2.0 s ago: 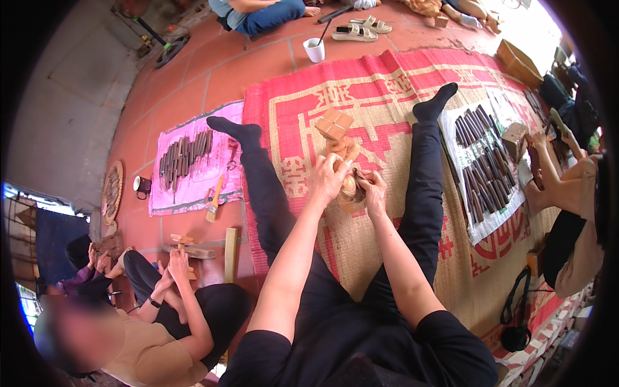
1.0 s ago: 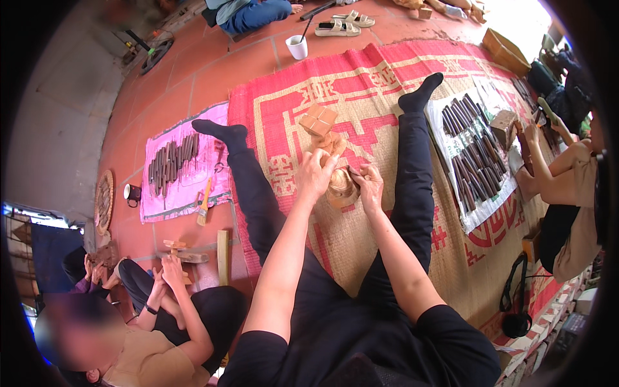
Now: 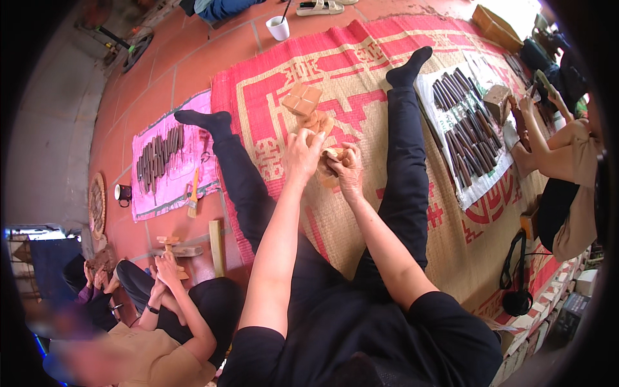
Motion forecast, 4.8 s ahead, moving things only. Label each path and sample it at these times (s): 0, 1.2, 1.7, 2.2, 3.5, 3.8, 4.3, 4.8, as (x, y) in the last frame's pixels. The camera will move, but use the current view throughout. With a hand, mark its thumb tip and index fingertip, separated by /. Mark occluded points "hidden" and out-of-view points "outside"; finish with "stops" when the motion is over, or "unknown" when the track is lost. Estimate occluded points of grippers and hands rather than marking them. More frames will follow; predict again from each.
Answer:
small dark folded sandpaper: (330, 158) (321, 167) (326, 168) (342, 165) (342, 154) (346, 152) (344, 158) (336, 161)
right hand: (327, 159)/(335, 160) (318, 166)/(332, 161) (322, 170)/(332, 161) (336, 167)/(344, 160) (341, 155)/(348, 153) (343, 152)/(351, 153) (341, 156)/(349, 155) (332, 161)/(340, 162)

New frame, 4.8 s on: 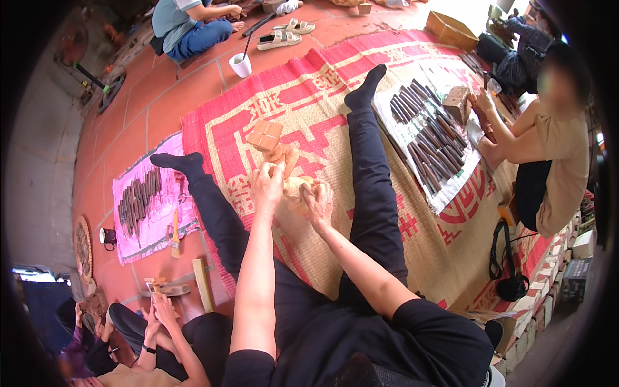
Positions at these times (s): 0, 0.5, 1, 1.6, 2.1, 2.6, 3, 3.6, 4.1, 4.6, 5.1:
small dark folded sandpaper: (307, 189) (316, 184) (311, 183) (297, 188) (311, 181) (313, 176) (309, 184) (301, 192) (308, 190) (315, 188) (303, 193)
left hand: (282, 164)/(274, 168) (286, 161)/(277, 165) (286, 162)/(276, 165) (287, 160)/(277, 164) (285, 161)/(275, 165) (288, 161)/(278, 165) (280, 159)/(274, 167) (275, 157)/(272, 165) (271, 159)/(269, 170) (274, 158)/(272, 167) (278, 159)/(274, 166)
right hand: (303, 190)/(311, 189) (312, 183)/(319, 187) (309, 182)/(318, 185) (295, 187)/(303, 188) (310, 181)/(316, 184) (311, 178)/(319, 181) (305, 183)/(314, 184) (296, 194)/(305, 186) (305, 193)/(312, 183) (313, 191)/(319, 182) (300, 195)/(306, 185)

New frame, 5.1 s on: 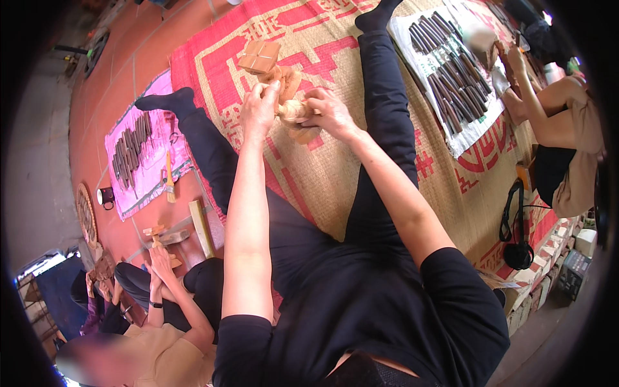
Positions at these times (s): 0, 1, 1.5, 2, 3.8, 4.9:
small dark folded sandpaper: (306, 120) (301, 125) (313, 123) (317, 126) (303, 116) (306, 113)
right hand: (302, 123)/(309, 111) (301, 126)/(301, 110) (313, 127)/(319, 116) (319, 130)/(326, 120) (304, 117)/(313, 115) (307, 113)/(314, 111)

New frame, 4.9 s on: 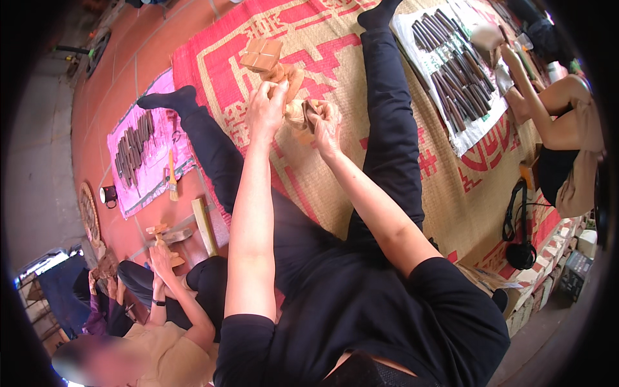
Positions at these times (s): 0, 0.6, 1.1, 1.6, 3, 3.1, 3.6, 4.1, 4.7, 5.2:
small dark folded sandpaper: (309, 111) (320, 102) (317, 106) (309, 114) (322, 101) (316, 107) (314, 110) (322, 107) (309, 114) (306, 110)
right hand: (310, 111)/(317, 109) (318, 105)/(327, 103) (319, 107)/(325, 106) (312, 112)/(318, 108) (320, 104)/(330, 105) (317, 109)/(326, 109) (316, 112)/(323, 113) (322, 107)/(330, 108) (311, 116)/(320, 117) (309, 114)/(318, 114)

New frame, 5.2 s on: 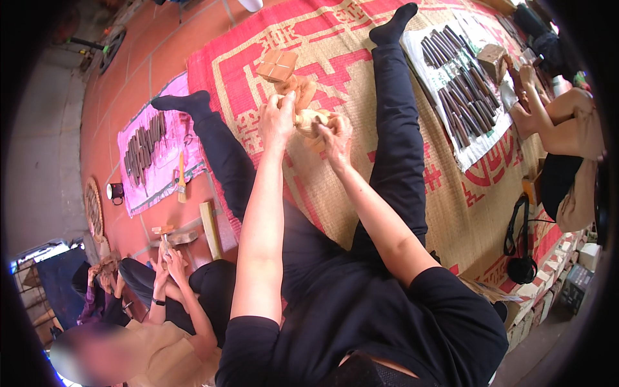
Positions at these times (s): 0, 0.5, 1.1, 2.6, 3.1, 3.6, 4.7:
pale carved wooden figurine: (308, 122) (311, 124) (307, 124) (313, 123) (313, 124) (314, 126) (335, 131)
small dark folded sandpaper: (318, 123) (331, 119) (319, 128) (336, 132) (334, 128) (338, 128) (338, 136)
left hand: (292, 95)/(286, 101) (296, 93)/(288, 100) (288, 95)/(285, 102) (293, 93)/(287, 99) (295, 93)/(289, 101) (297, 92)/(289, 99) (336, 147)/(345, 107)
right hand: (321, 126)/(329, 127) (328, 123)/(337, 123) (317, 128)/(326, 123) (330, 132)/(337, 125) (335, 127)/(343, 123) (341, 124)/(345, 124) (338, 137)/(340, 136)

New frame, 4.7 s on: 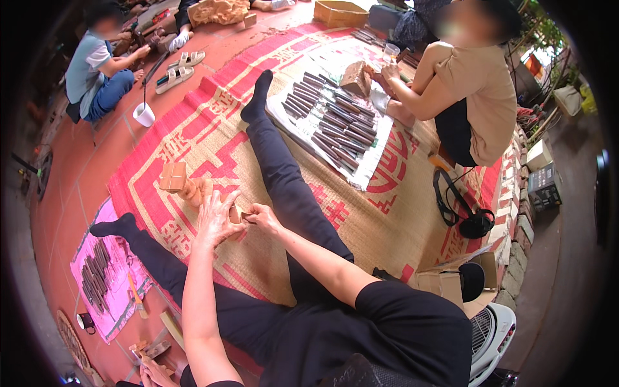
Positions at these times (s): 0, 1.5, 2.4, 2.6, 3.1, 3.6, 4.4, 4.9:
pale carved wooden figurine: (235, 215) (221, 220) (216, 220) stops
small dark folded sandpaper: (246, 217) (241, 213) (229, 217) (219, 217) (240, 205) (214, 212) (230, 211) (214, 212)
left hand: (242, 228)/(235, 191) (210, 215)/(201, 214) (205, 209)/(197, 211) (206, 206)/(198, 208) (189, 207)/(187, 211) (207, 197)/(197, 203) (201, 204)/(194, 208) (199, 208)/(194, 211)
right hand: (245, 217)/(247, 216) (236, 215)/(240, 210) (227, 219)/(227, 207) (219, 220)/(219, 207) (233, 198)/(242, 200) (211, 212)/(212, 207) (228, 211)/(233, 207) (218, 215)/(225, 210)

